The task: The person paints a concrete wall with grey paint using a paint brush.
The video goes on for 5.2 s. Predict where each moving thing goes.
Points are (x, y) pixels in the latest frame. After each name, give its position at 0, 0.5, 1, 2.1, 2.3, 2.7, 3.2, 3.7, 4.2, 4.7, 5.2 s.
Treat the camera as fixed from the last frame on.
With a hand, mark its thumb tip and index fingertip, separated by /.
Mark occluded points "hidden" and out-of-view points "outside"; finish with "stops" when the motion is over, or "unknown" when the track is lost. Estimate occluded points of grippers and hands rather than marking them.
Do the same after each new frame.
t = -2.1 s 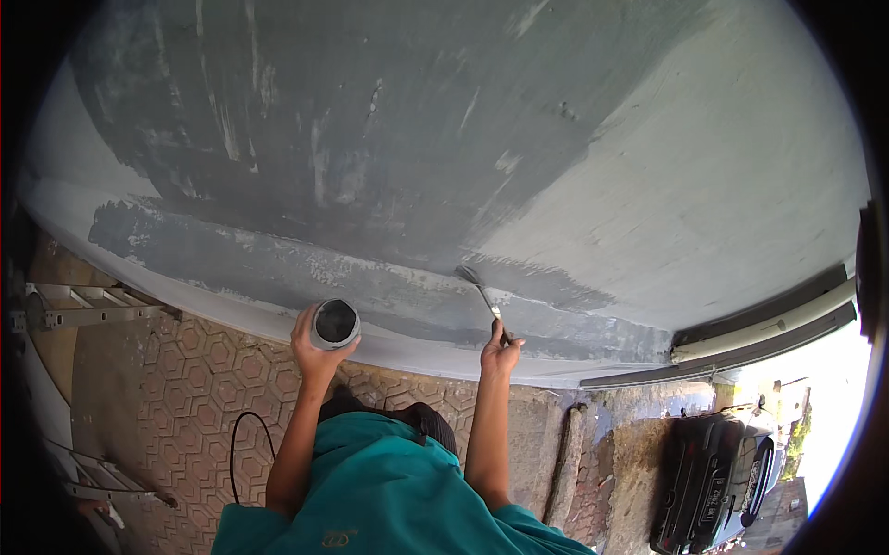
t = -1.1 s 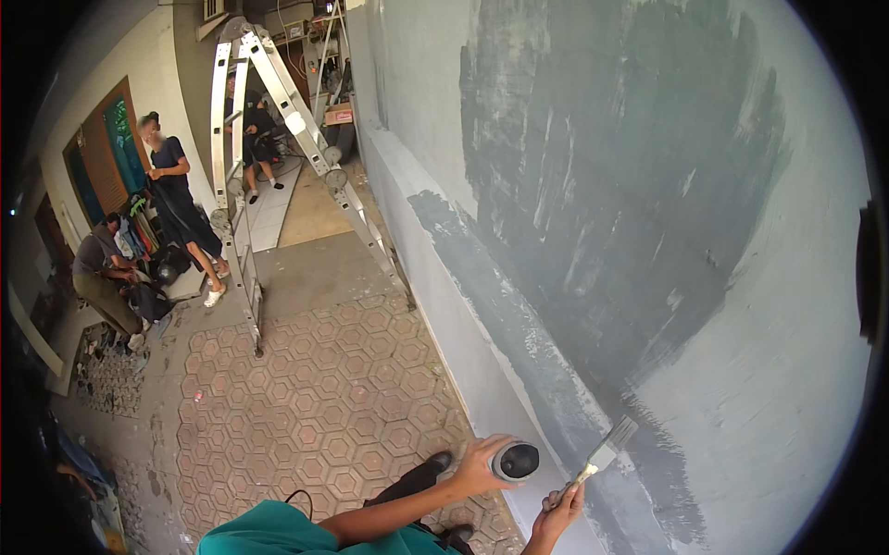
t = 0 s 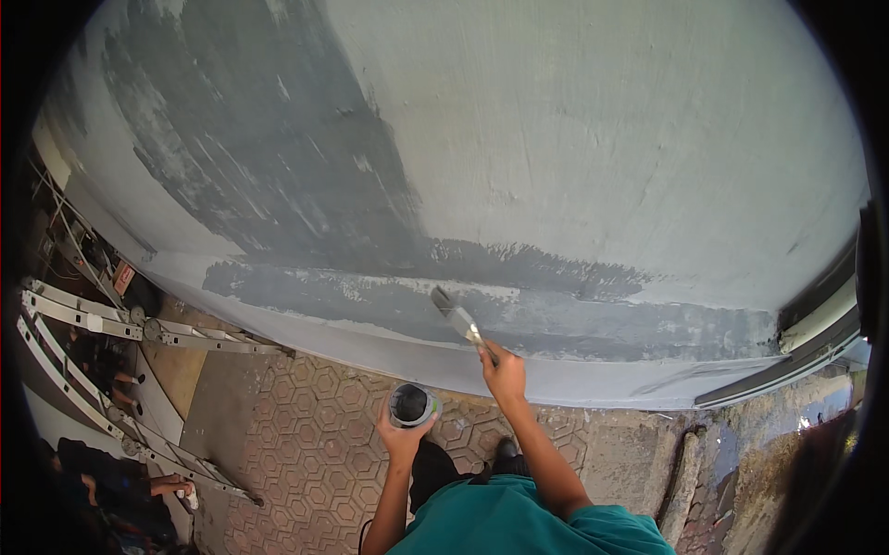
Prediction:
paint brush with wooden handle: (471, 332) (487, 318) (449, 304) (688, 349) (628, 312) (629, 323) (588, 334) (706, 332) (487, 338) (432, 385) (447, 407)
small grey paint cup: (410, 405) (399, 415) (403, 400) (385, 395) (418, 376) (453, 375) (495, 360) (506, 372) (429, 411) (369, 434) (401, 460)
left hand: (434, 416)/(405, 395) (422, 422)/(393, 407) (422, 410)/(396, 394) (402, 402)/(375, 383) (434, 384)/(410, 361) (468, 387)/(446, 358) (504, 377)/(485, 343) (524, 390)/(506, 354) (446, 425)/(421, 395) (388, 442)/(359, 421) (429, 456)/(383, 455)
right hand: (483, 351)/(484, 342) (492, 336)/(495, 328) (459, 325)/(462, 311) (673, 362)/(683, 358) (617, 334)/(624, 327) (626, 343)/(629, 338) (584, 360)/(587, 353) (690, 345)/(695, 340) (494, 360)/(499, 355) (435, 403)/(438, 404) (460, 421)/(459, 421)

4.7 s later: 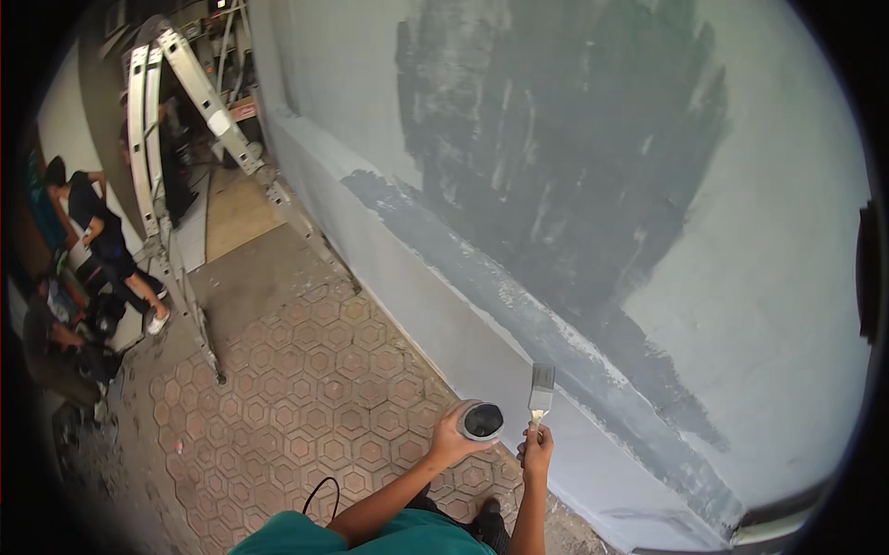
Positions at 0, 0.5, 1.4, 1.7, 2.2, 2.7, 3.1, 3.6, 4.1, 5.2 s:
paint brush with wooden handle: (538, 412) (535, 435) outside (571, 547) (669, 516) (679, 473) (695, 491) (660, 454) (678, 463) (704, 495)
small grey paint cup: (481, 422) (498, 458) outside outside outside (667, 502) (649, 459) (635, 427) (626, 428) (664, 453)
left hand: (494, 437)/(479, 406) (521, 466)/(487, 446) outside outside outside/(619, 553) (669, 509)/(669, 491) (654, 471)/(650, 445) (639, 442)/(636, 412) (628, 443)/(626, 410) (664, 462)/(669, 435)
right hand: (532, 427)/(530, 429) (538, 451)/(533, 451) outside outside/(570, 554) (667, 529)/(654, 533) (680, 483)/(671, 483) (691, 498)/(686, 497) (653, 462)/(651, 463) (674, 472)/(673, 471) (699, 503)/(697, 501)

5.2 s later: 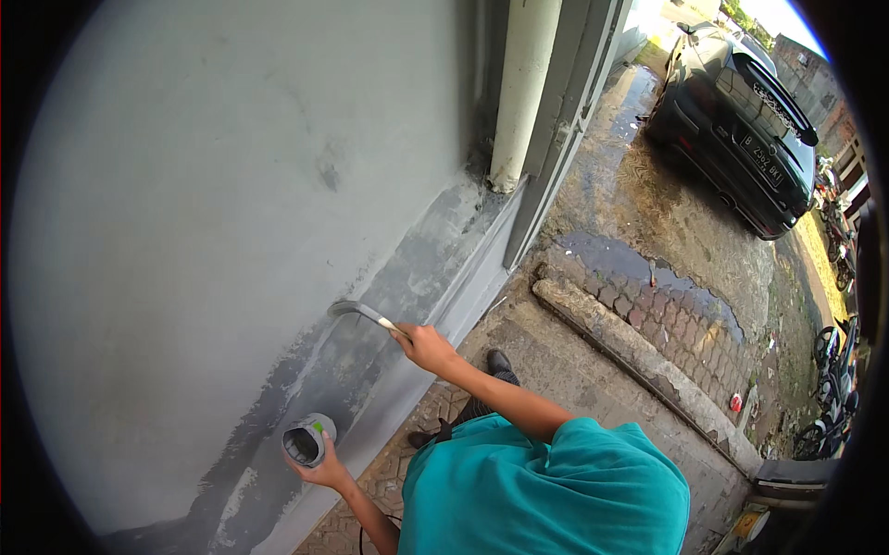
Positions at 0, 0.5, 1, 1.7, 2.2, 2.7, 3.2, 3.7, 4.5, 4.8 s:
paint brush with wooden handle: (383, 322) (465, 197) (444, 236) (358, 348) (355, 379) (401, 292) (486, 196) (399, 328) (409, 300) (357, 384)
small grey paint cup: (308, 440) (371, 363) (386, 344) (325, 440) (317, 452) (317, 444) (353, 417) (361, 405) (310, 454) (289, 452)
left hand: (321, 434)/(285, 440) (385, 357)/(348, 358) (402, 340)/(364, 335) (342, 430)/(300, 441) (333, 448)/(295, 452) (334, 435)/(296, 444) (367, 407)/(328, 424) (379, 396)/(337, 411) (326, 446)/(286, 456) (309, 453)/(270, 446)
right hand: (394, 336)/(394, 328) (467, 213)/(470, 201) (450, 253)/(449, 240) (373, 364)/(371, 345) (368, 397)/(364, 380) (411, 307)/(410, 293) (485, 209)/(488, 200) (416, 335)/(409, 325) (420, 310)/(423, 304) (382, 393)/(378, 386)

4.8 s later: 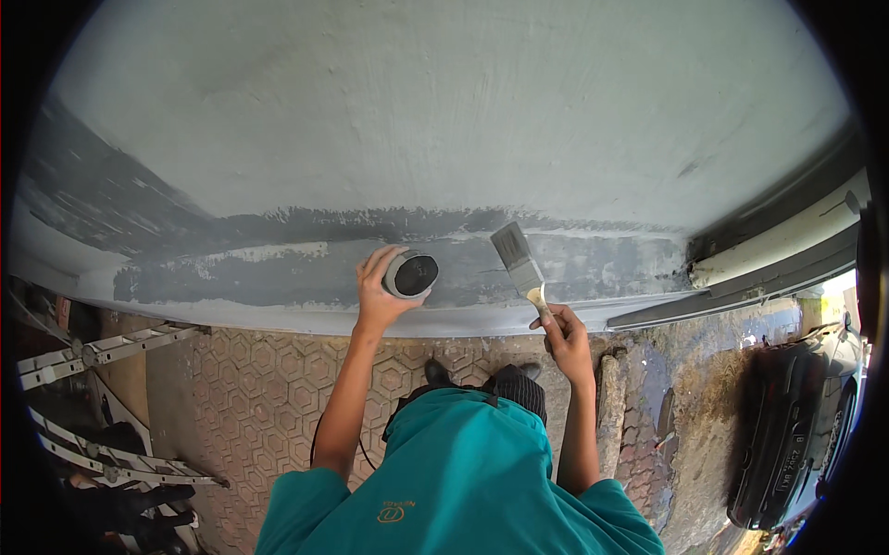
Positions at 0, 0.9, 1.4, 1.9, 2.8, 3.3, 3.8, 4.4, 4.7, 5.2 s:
paint brush with wooden handle: (533, 290) (578, 282) (637, 259) (655, 246) (658, 246) (636, 244) (621, 283) (664, 258) (614, 281) (656, 260)
small grey paint cup: (410, 273) (517, 277) (571, 261) (610, 239) (591, 233) (567, 237) (584, 247) (549, 267) (534, 267) (523, 275)
left hand: (423, 291)/(403, 252) (515, 300)/(520, 253) (570, 288)/(581, 235) (599, 273)/(623, 217) (581, 262)/(606, 211) (564, 267)/(574, 215) (592, 267)/(580, 230) (560, 279)/(543, 249) (546, 278)/(527, 248) (534, 284)/(512, 257)
right hand: (547, 315)/(544, 307) (591, 289)/(591, 272) (638, 275)/(649, 261) (651, 269)/(665, 258) (654, 263)/(665, 252) (658, 240)/(651, 233) (641, 304)/(633, 301) (656, 288)/(660, 283) (622, 311)/(627, 308) (652, 290)/(654, 289)

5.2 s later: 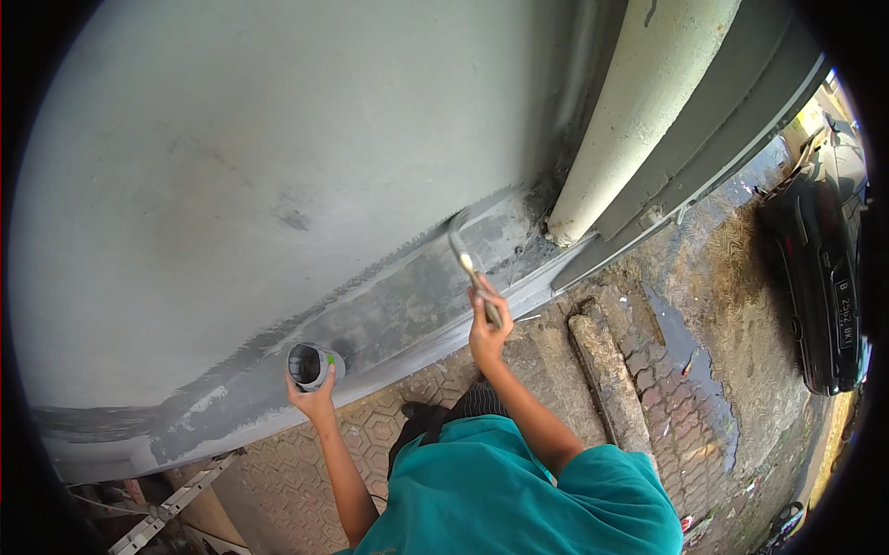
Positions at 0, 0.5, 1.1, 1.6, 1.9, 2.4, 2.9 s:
paint brush with wooden handle: (465, 261) (453, 293) (379, 340) (422, 278) (310, 386) (475, 274) (519, 215)
small grey paint cup: (314, 366) (324, 370) (296, 376) (273, 399) (256, 402) (253, 415) (273, 402)
left hand: (329, 368)/(298, 356) (341, 372)/(307, 360) (315, 380)/(278, 366) (289, 401)/(259, 388) (272, 407)/(243, 392) (269, 418)/(238, 406) (285, 403)/(252, 395)
right hand: (477, 299)/(479, 296) (474, 318)/(484, 308) (406, 348)/(404, 333) (423, 304)/(428, 288) (326, 398)/(325, 384) (467, 294)/(479, 281) (511, 235)/(518, 228)

